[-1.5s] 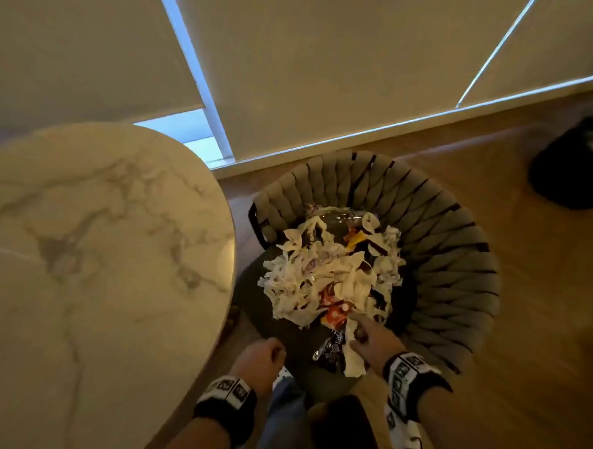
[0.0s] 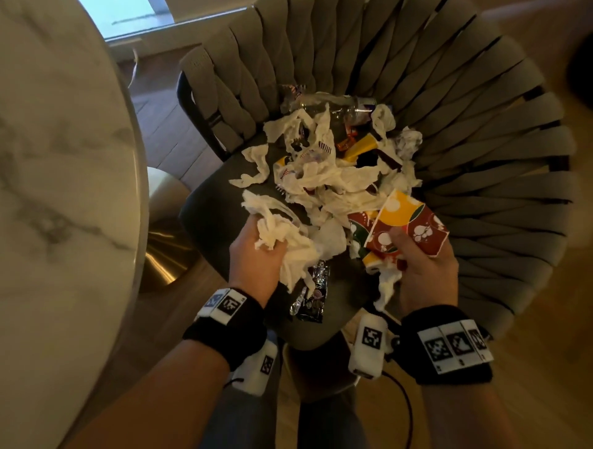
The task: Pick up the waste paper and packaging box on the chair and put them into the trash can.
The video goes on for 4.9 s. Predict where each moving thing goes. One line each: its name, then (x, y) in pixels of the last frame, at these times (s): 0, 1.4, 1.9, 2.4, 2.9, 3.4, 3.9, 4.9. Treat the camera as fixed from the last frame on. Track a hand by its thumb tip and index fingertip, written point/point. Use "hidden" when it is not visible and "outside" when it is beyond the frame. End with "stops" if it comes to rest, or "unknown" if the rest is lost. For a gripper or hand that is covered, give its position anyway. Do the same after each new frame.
crumpled white tissue wad: (283, 239) (312, 357) (311, 352) (311, 352) hidden hidden hidden hidden
dark foil wrapper: (312, 293) (312, 293) (312, 293) (313, 263) hidden hidden hidden hidden
large bunch of white tissues: (326, 199) (326, 199) (326, 199) (326, 199) (311, 210) (302, 206) (291, 224) (283, 232)
small bunch of white tissues: hidden hidden (388, 287) (377, 251) (369, 257) (352, 236) (348, 231) (345, 261)
left hand: (285, 235)/(278, 214) (317, 363)/(301, 347) (323, 370)/(317, 353) (308, 284)/(312, 254) (303, 240)/(298, 239) (295, 239)/(292, 221) (291, 235)/(275, 238) (274, 248)/(267, 221)
right hand: (395, 230)/(411, 218) (320, 369)/(337, 351) (354, 377)/(357, 373) (360, 256)/(392, 235) (384, 265)/(382, 247) (367, 227)/(378, 204) (350, 247)/(354, 227) (354, 270)/(356, 253)

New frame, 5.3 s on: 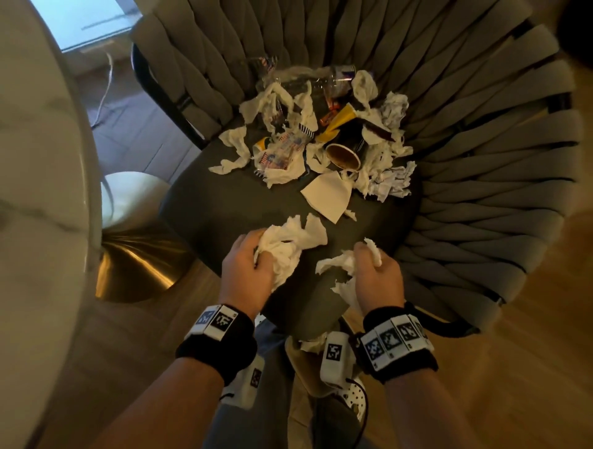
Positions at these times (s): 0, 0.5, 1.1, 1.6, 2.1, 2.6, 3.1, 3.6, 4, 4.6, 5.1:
large bunch of white tissues: (283, 248) (311, 337) (330, 375) (323, 352) (313, 350) (313, 350) hidden hidden hidden hidden hidden
small bunch of white tissues: (350, 267) (344, 302) (363, 382) (338, 372) hidden hidden hidden hidden hidden hidden hidden
white paper piece with crumpled tissues: (329, 194) (329, 194) (329, 194) (329, 194) (329, 194) (329, 192) (367, 163) (346, 198) (330, 229) (331, 226) (344, 226)
printed plastic wrapper with tissues: (283, 155) (283, 155) (283, 155) (283, 155) (283, 155) (283, 155) (283, 147) (283, 173) (273, 204) (306, 193) (291, 221)
left hand: (265, 248)/(267, 227) (306, 345)/(308, 336) (335, 389)/(331, 375) (321, 361)/(320, 355) (321, 333)/(314, 314) (303, 247)/(306, 222) (291, 148)/(258, 136) (273, 184)/(264, 163) (272, 214)/(247, 195) (303, 189)/(297, 170) (293, 227)/(286, 219)
right hand: (359, 246)/(349, 262) (333, 293)/(327, 293) (353, 380)/(351, 375) (338, 366)/(341, 353) (349, 331)/(347, 325) (325, 197)/(353, 192) (373, 179)/(379, 173) (344, 212)/(356, 202) (329, 247)/(360, 208) (331, 237)/(349, 217) (339, 238)/(353, 224)

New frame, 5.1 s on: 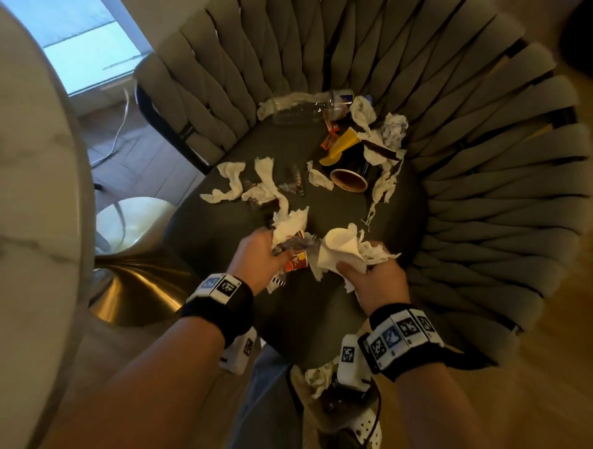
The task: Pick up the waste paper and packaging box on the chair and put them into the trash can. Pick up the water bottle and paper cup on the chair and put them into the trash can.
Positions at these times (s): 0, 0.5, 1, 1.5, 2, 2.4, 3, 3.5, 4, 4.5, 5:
white paper piece with crumpled tissues: (345, 250) (331, 281) (291, 245) (292, 198) (317, 269) (361, 422) (345, 374) hidden hidden hidden hidden
printed plastic wrapper with tissues: (292, 245) (307, 237) (251, 219) (258, 186) (275, 270) (323, 418) (329, 389) (345, 408) stops
black paper cup: (351, 169) (351, 169) (351, 169) (351, 169) (351, 169) (351, 169) (351, 169) (351, 169) (351, 169) (355, 170) (351, 204)
left hand: (293, 252)/(286, 244) (304, 251)/(294, 235) (251, 224)/(235, 199) (264, 190)/(250, 181) (286, 281)/(277, 266) (335, 447)/(330, 431) (350, 401)/(315, 374) (347, 416)/(323, 390) (323, 361)/(320, 369) (290, 174)/(291, 171) (312, 135)/(298, 98)
right hand: (341, 263)/(355, 247) (333, 300)/(353, 270) (296, 258)/(299, 232) (297, 211)/(306, 180) (311, 290)/(323, 270) outside/(359, 429) (342, 401)/(355, 374) (370, 417)/(370, 403) (367, 364)/(362, 370) (344, 180)/(394, 164) (366, 216)/(367, 202)

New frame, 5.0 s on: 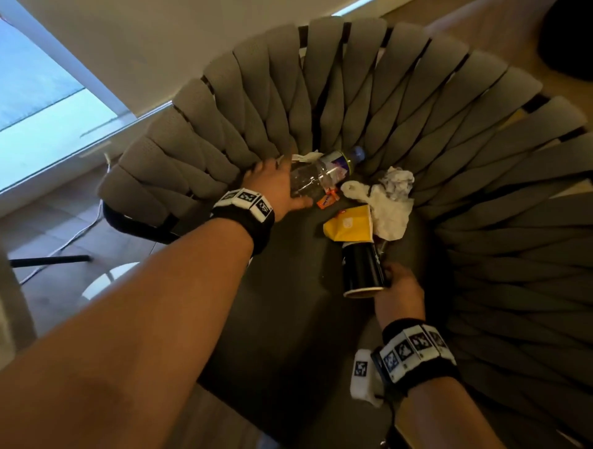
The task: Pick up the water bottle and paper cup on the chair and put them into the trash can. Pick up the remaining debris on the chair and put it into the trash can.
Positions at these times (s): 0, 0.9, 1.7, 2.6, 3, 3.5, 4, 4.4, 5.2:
clear water bottle with blue cap: (320, 173) outside outside stops
black paper cup: (362, 269) outside outside hidden hidden hidden hidden hidden hidden
yellow carton with crumpled paper: (350, 225) (350, 225) (350, 225) (353, 232) (351, 240) (344, 264) (349, 286) (356, 378) (362, 447)
long twisted white tissue: (306, 157) (306, 157) (306, 157) (306, 157) (296, 160) (317, 202) (321, 230) (297, 360) outside
left hand: (308, 200)/(287, 160) outside outside (293, 264)/(294, 252) (277, 183)/(280, 159) (313, 198)/(303, 201) (314, 236)/(323, 217) (301, 368)/(307, 360) outside
right hand: (382, 285)/(380, 266) outside outside (349, 247)/(372, 204) (334, 240)/(361, 209) (328, 260)/(342, 242) (337, 281)/(354, 263) (347, 405)/(370, 382) outside

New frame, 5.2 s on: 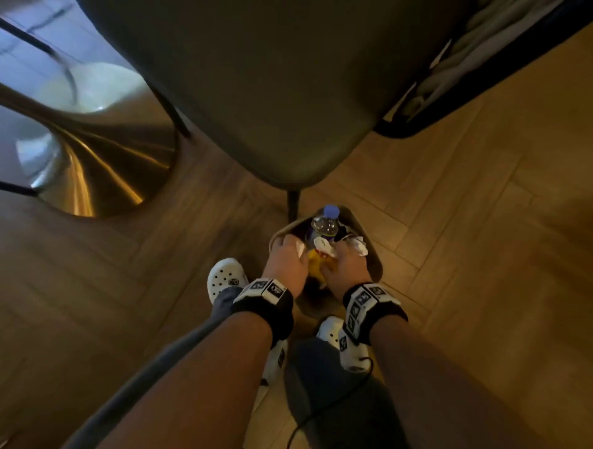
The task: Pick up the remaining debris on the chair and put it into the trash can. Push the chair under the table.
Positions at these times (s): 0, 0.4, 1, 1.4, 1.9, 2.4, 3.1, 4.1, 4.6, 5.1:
yellow carton with crumpled paper: (320, 262) (325, 276) hidden hidden hidden hidden hidden hidden hidden hidden
small orange candy wrapper: outside outside outside outside hidden hidden outside (311, 257) stops
small white paper scrap: outside outside outside outside outside outside outside (340, 262) hidden hidden
left hand: (305, 253)/(299, 246) (324, 258)/(309, 246) (310, 79)/(318, 92) outside outside outside outside (313, 270)/(316, 251) (236, 267)/(244, 266) unknown
right hand: (320, 265)/(328, 250) (333, 263)/(321, 250) (351, 78)/(352, 93) outside outside outside outside (336, 268)/(334, 260) (409, 322)/(416, 339) unknown

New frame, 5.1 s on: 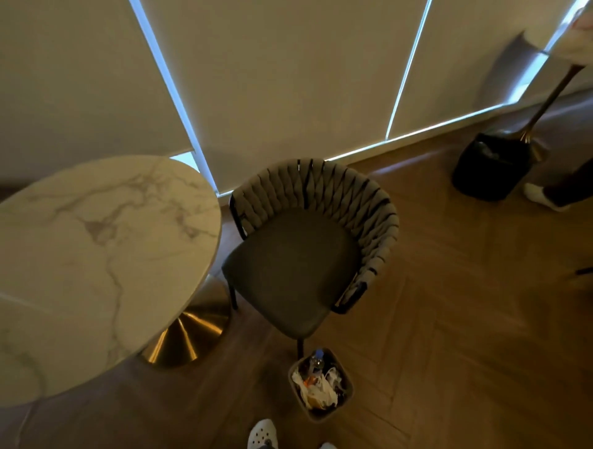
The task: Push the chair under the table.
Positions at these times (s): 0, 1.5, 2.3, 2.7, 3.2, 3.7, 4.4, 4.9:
gray woven chair: (313, 245) (313, 245) (313, 245) (308, 234) (300, 238) (309, 246) (289, 244) (269, 249)

